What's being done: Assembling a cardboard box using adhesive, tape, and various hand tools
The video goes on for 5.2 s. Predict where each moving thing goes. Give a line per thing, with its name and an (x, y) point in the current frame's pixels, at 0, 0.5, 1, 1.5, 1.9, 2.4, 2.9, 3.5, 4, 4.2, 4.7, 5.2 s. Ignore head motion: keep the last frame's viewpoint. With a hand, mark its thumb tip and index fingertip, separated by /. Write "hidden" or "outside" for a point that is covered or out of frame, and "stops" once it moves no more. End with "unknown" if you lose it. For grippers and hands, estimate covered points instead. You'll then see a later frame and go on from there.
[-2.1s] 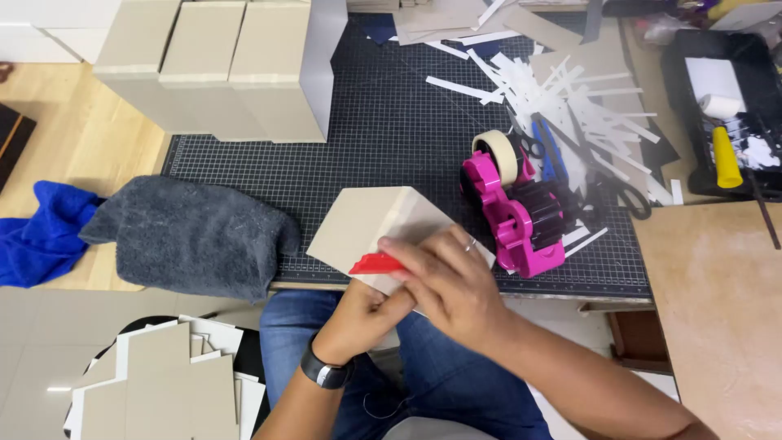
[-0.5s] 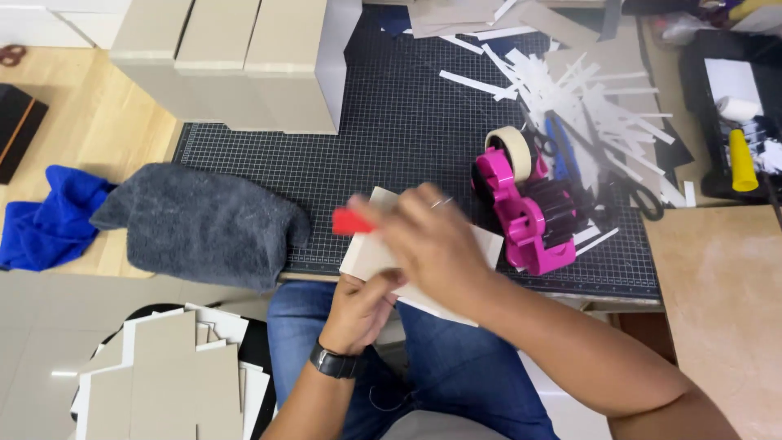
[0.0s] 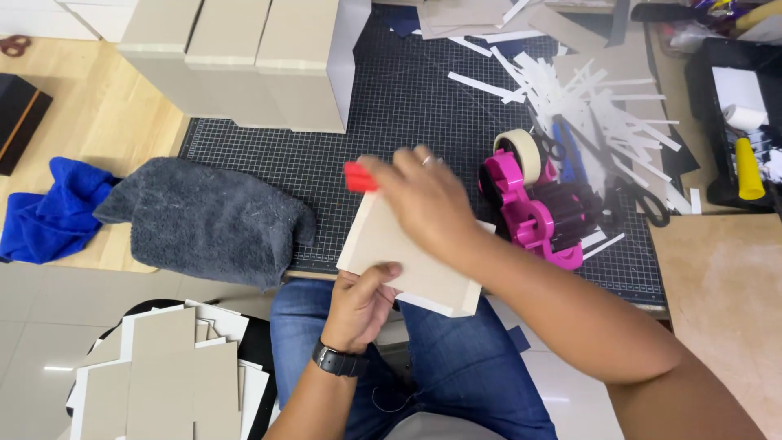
beige cardboard box: (403, 254) (409, 254) (427, 237) (380, 231) (372, 202) (390, 212) (389, 222) (392, 219) (390, 224) (385, 225) (403, 230) (406, 235)
red plastic squeegee: (362, 177) (343, 211) (333, 256) (462, 125) (665, 214) (539, 244) (459, 227) (426, 254) (458, 202) (439, 222) (491, 173) (639, 222)
left hand: (395, 269)/(386, 237) (396, 260)/(388, 225) (395, 266)/(392, 246) (413, 277)/(415, 233) (420, 267)/(417, 269) (438, 269)/(437, 257) (454, 277)/(456, 254) (451, 277)/(460, 251) (437, 281)/(446, 252) (437, 281)/(444, 247) (439, 284)/(444, 280) (430, 285)/(440, 264)
right hand: (384, 189)/(364, 163) (356, 218)/(340, 190) (343, 258)/(329, 243) (455, 140)/(463, 94) (668, 227)/(707, 200) (547, 257)/(574, 237) (464, 236)/(474, 219) (442, 262)/(447, 245) (471, 213)/(480, 195) (448, 231)/(459, 220) (502, 188)/(520, 171) (649, 231)/(703, 207)

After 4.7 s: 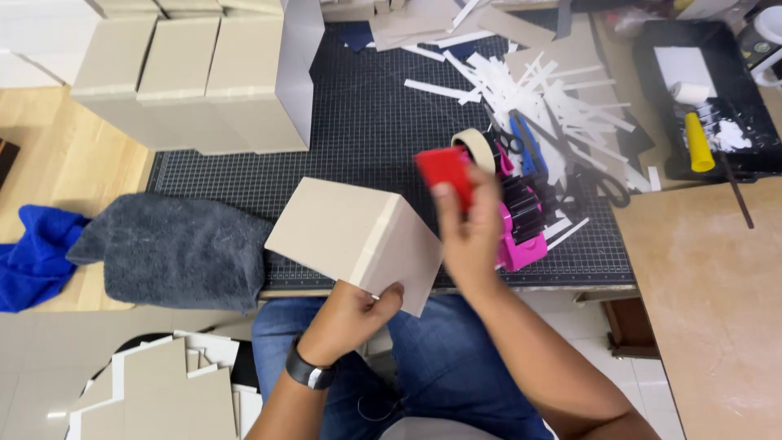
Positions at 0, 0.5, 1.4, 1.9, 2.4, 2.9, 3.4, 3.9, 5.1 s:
beige cardboard box: (359, 240) (361, 244) (339, 227) (355, 214) (363, 203) (368, 206) (373, 208) (371, 209) (358, 210)
red plastic squeegee: (445, 175) (600, 206) stops
long thin glue brush: (736, 187) (736, 187) (736, 187) (736, 187) (736, 187) (736, 187) (736, 187) (775, 160) outside
left hand: (399, 289)/(405, 284) (388, 291)/(397, 269) (394, 307)/(393, 264) (288, 285)/(291, 255) (364, 259)/(331, 216) (436, 234)/(437, 204) (447, 184)/(421, 197) (425, 202)/(425, 195) (418, 177)/(409, 185)
right hand: (446, 189)/(462, 171) (604, 214)/(648, 186) (387, 293)/(419, 207) (413, 216)/(421, 171) (394, 265)/(386, 252) (541, 228)/(552, 211) (718, 205)/(747, 191) (774, 141)/(754, 149) outside

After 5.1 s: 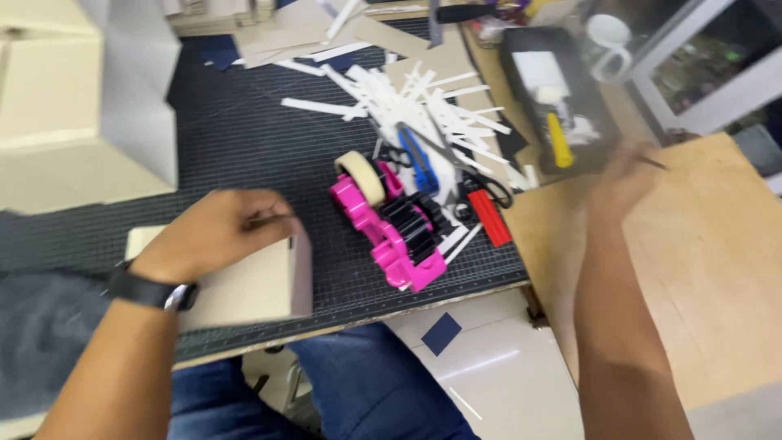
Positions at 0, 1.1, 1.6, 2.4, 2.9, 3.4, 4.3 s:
long thin glue brush: (640, 156) (404, 345) (412, 331) (412, 252) (629, 159) (626, 160) (409, 315)
left hand: (294, 226)/(287, 234) (295, 226)/(294, 230) (294, 225)/(294, 231) (292, 202)/(292, 236) stops
right hand: (632, 144)/(629, 141) (412, 351)/(396, 340) (424, 327)/(407, 324) (423, 246)/(402, 249) (625, 139)/(619, 141) (620, 146)/(611, 148) (409, 312)/(396, 308)

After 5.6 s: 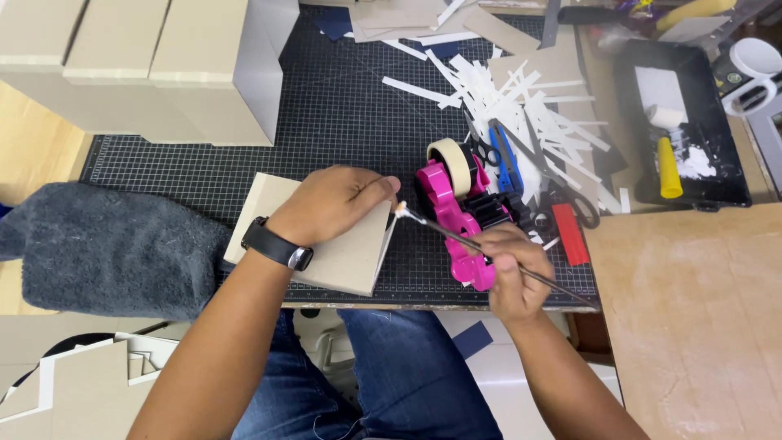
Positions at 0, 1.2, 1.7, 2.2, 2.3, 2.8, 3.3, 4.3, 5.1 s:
beige cardboard box: (318, 241) (319, 241) (317, 241) (316, 240) (317, 240) (315, 239) (316, 240) (327, 242) (339, 250)
long thin glue brush: (495, 257) (508, 280) (509, 243) (498, 256) (511, 249) (504, 266) (495, 292) (703, 222) (703, 222)
left hand: (398, 178)/(384, 212) (404, 176)/(388, 213) (401, 175)/(389, 212) (402, 174)/(386, 212) (404, 174)/(387, 214) (406, 172)/(392, 210) (404, 175)/(390, 211) (425, 235)/(402, 247) (395, 229)/(418, 212)
right hand: (508, 254)/(487, 250) (515, 279)/(492, 274) (509, 240)/(491, 237) (500, 253)/(480, 249) (516, 250)/(497, 247) (505, 267)/(486, 263) (488, 295)/(471, 290) (780, 283)/outside (392, 359)/(346, 319)

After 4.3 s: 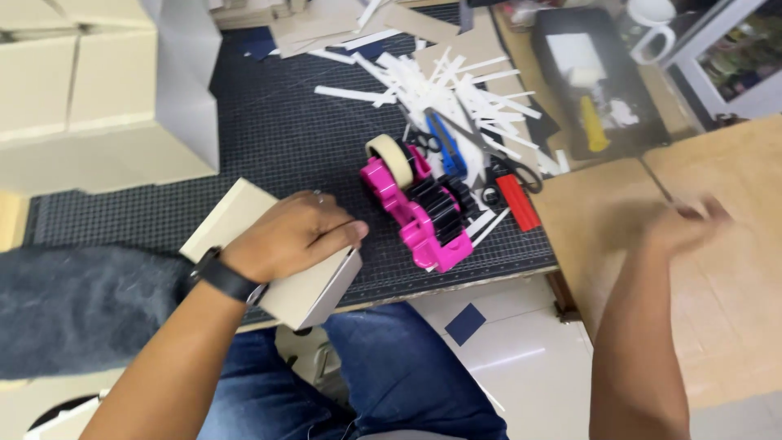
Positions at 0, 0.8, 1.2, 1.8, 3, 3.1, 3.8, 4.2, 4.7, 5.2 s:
beige cardboard box: (279, 259) (294, 264) (293, 265) (298, 226) (297, 214) (297, 214) (297, 214) (294, 203) stops
left hand: (363, 232)/(347, 249) (337, 232)/(355, 212) (337, 231)/(354, 219) (337, 197)/(354, 186) (118, 317)/(106, 291) (118, 315)/(106, 290) (272, 307)/(240, 257) (293, 267)/(284, 228) (296, 255)/(289, 218) (298, 256)/(290, 221)
right hand: (709, 209)/(711, 202) (359, 357)/(308, 329) (330, 338)/(316, 329) (347, 276)/(347, 262) (172, 349)/(146, 317) (179, 350)/(163, 325) (338, 271)/(345, 233) (337, 244)/(333, 219) (345, 229)/(335, 210) (341, 230)/(332, 212)

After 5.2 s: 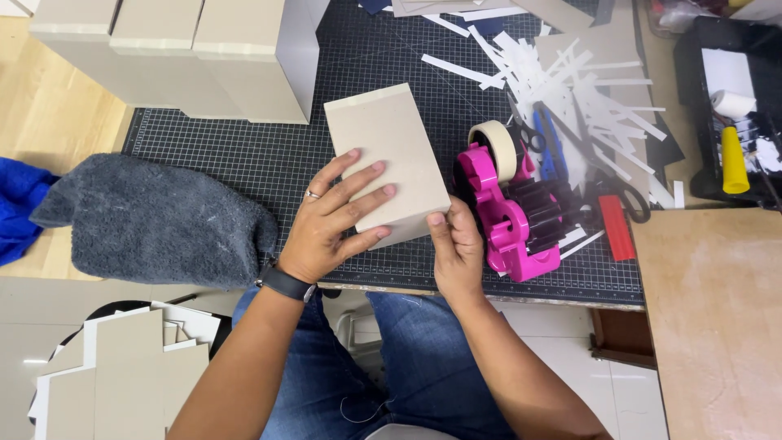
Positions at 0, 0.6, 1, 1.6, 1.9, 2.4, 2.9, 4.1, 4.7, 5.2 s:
right hand: (439, 212)/(433, 191) (439, 214)/(449, 195) (439, 214)/(448, 196) (437, 216)/(453, 200) (437, 216)/(450, 206) (438, 216)/(450, 206) (438, 214)/(454, 204) (478, 221)/(510, 199) (563, 172)/(547, 178) (551, 144)/(564, 151)

